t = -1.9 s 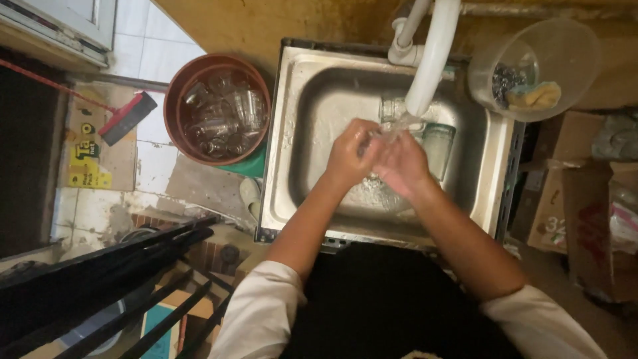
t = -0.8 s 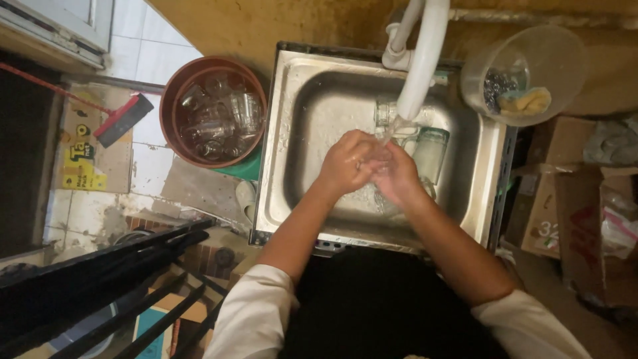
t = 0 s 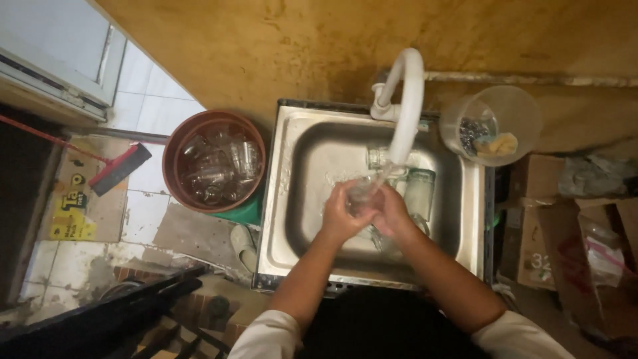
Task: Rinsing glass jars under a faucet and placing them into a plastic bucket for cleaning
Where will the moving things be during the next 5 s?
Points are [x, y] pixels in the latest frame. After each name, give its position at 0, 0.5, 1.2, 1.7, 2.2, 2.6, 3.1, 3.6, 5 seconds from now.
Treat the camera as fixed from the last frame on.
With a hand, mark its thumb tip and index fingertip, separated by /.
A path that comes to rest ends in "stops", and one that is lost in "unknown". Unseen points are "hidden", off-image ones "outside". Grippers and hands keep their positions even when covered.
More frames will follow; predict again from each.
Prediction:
small clear glass jar: [363, 195] [365, 194] [352, 192] [338, 199] [328, 194] [320, 194] [328, 191] [324, 189] [236, 165]
left hand: [379, 211]/[358, 181] [384, 206]/[362, 181] [365, 198]/[356, 175] [335, 189]/[335, 186] [343, 204]/[322, 178] [330, 200]/[317, 178] [330, 206]/[326, 175] [321, 209]/[319, 170] [235, 180]/[231, 147]
right hand: [371, 176]/[367, 187] [375, 185]/[360, 186] [369, 191]/[355, 197] [351, 200]/[343, 203] [342, 203]/[333, 203] [318, 209]/[335, 188] [317, 206]/[340, 178] [310, 202]/[342, 178] [237, 181]/[255, 146]

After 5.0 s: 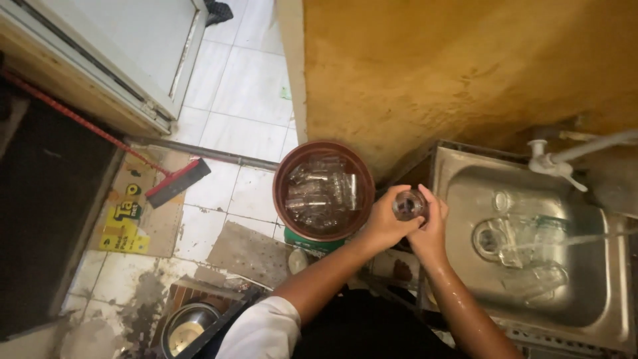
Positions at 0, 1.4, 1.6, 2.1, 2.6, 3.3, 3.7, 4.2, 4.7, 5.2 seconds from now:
small clear glass jar: [408, 205] [302, 194] [304, 191] [299, 185] [298, 185] [301, 196] hidden hidden hidden hidden
left hand: [422, 222]/[409, 188] [294, 201]/[288, 192] [297, 208]/[295, 193] [298, 207]/[287, 186] [299, 207]/[287, 188] [303, 206]/[285, 191] [300, 184]/[294, 202] [372, 194]/[368, 185] [453, 224]/[450, 211] [501, 248]/[499, 227]
right hand: [398, 220]/[422, 188] [310, 186]/[330, 175] [311, 186]/[329, 175] [288, 186]/[307, 179] [290, 188]/[301, 181] [304, 192]/[312, 187] [326, 192]/[335, 195] [376, 207]/[385, 195] [467, 228]/[490, 246] [483, 248]/[496, 256]

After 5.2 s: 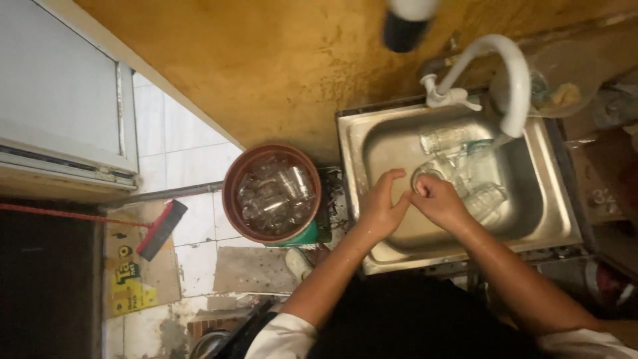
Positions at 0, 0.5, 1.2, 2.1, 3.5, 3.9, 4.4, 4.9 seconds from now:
clear glass mug: [452, 173] [452, 173] [432, 179] [434, 170] [426, 175] [425, 175] [427, 177] [424, 183]
left hand: [409, 192]/[403, 173] [431, 193]/[417, 173] [439, 218]/[422, 184] [435, 197]/[413, 172] [424, 185]/[408, 160] [424, 185]/[407, 161] [423, 189]/[409, 163] [419, 189]/[406, 163]
right hand: [410, 195]/[423, 198] [427, 200]/[427, 193] [433, 198]/[421, 175] [431, 186]/[427, 149] [422, 191]/[424, 161] [422, 188]/[424, 162] [425, 192]/[424, 166] [431, 168]/[423, 163]

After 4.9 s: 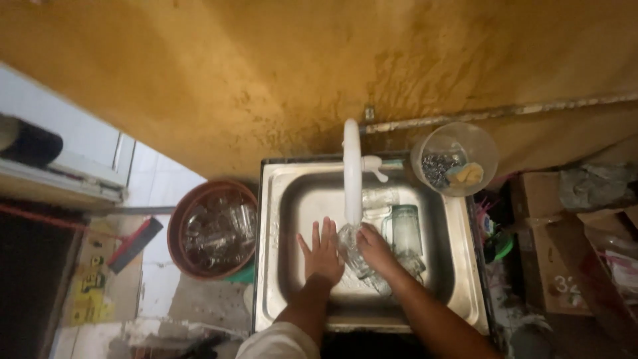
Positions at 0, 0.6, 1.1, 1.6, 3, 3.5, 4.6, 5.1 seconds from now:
right hand: [357, 232]/[356, 224] [342, 265]/[349, 225] [341, 262]/[351, 224] [342, 259]/[351, 222] [339, 261]/[354, 220] [334, 257]/[348, 227] [339, 256]/[353, 221] [342, 254]/[356, 221]

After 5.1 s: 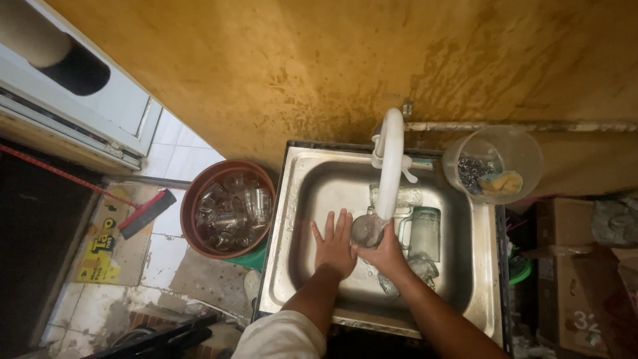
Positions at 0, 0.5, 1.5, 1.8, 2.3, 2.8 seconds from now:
right hand: [353, 251]/[372, 220] [350, 245]/[373, 216] [349, 250]/[360, 219] [342, 248]/[368, 216] [341, 256]/[366, 237] [348, 238]/[365, 213]

